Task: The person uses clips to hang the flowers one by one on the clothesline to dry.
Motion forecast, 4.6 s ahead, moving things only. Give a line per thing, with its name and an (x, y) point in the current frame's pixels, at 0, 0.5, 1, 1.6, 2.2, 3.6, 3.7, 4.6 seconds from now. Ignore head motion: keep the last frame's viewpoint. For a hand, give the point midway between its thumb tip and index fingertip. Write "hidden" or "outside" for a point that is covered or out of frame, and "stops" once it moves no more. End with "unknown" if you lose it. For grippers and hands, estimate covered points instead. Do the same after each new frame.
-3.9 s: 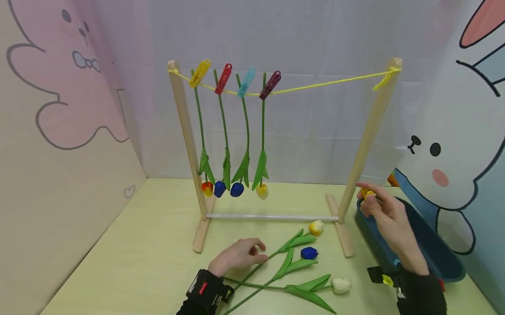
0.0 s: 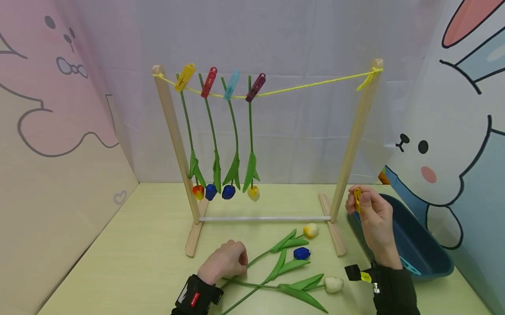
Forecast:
yellow tulip: (268, 251) (268, 250) (266, 248) (263, 237) (263, 227) (257, 213) (251, 212) (238, 207)
left hand: (243, 270) (244, 269) (247, 263) (244, 248) (243, 238) (235, 214) (233, 212) (217, 205)

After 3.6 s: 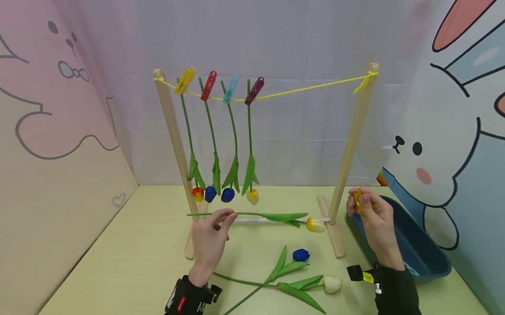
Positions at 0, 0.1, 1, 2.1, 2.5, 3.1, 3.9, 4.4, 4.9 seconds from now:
yellow clip: (357, 201) (357, 201) (357, 201) (355, 195) (350, 175) (330, 138) (294, 77) (282, 84) (276, 90)
yellow tulip: (256, 214) (251, 214) (238, 208) (232, 215) (249, 199) (266, 174) (276, 143) stops
left hand: (235, 215) (233, 213) (217, 207) (226, 203) (246, 193) (266, 166) (274, 136) (275, 130) (275, 129)
right hand: (353, 194) (354, 194) (354, 194) (350, 190) (343, 174) (330, 131) (293, 67) (283, 68) (276, 75)

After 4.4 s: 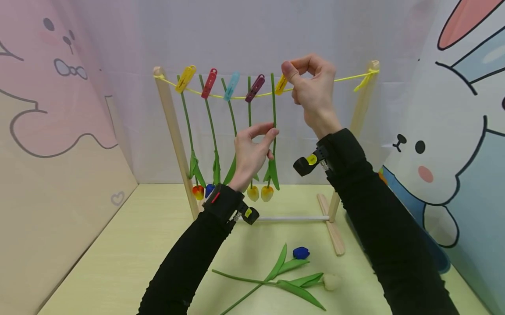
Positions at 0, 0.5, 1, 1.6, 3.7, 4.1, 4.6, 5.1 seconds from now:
teal clip: hidden hidden hidden hidden (393, 248) (371, 217) (340, 190) (347, 197)
left hand: (276, 128) (276, 127) (277, 128) (272, 225) (262, 267) stops
right hand: (284, 65) (277, 72) (276, 74) (318, 168) (390, 243) (367, 205) (337, 186) (342, 186)

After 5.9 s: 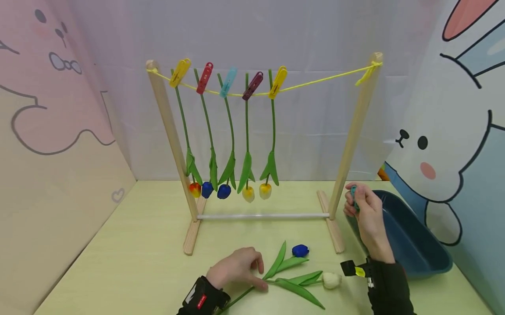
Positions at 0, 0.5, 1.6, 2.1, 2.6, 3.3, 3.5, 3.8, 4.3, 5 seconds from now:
white tulip: (275, 281) (276, 280) (274, 273) (274, 265) (275, 252) (272, 240) (273, 237) (273, 233) (277, 231) (266, 220)
left hand: (262, 282) (261, 285) (259, 278) (262, 269) (264, 256) (260, 246) (261, 243) (261, 241) (253, 225) (243, 216)

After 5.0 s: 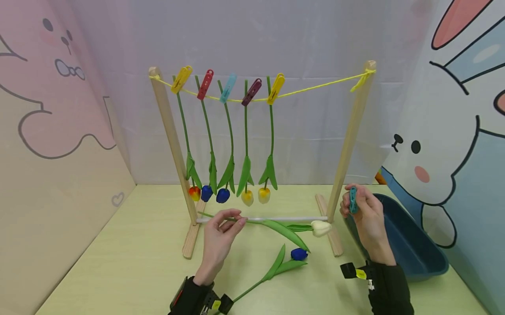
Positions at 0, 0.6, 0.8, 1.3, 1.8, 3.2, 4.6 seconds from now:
teal clip: (353, 200) (353, 200) (353, 200) (353, 200) hidden (352, 193) (334, 107)
white tulip: (264, 222) (259, 225) (258, 226) (252, 233) (254, 232) (251, 230) (288, 170)
left hand: (242, 218) (233, 219) (232, 218) (236, 219) (233, 218) (241, 211) (286, 161)

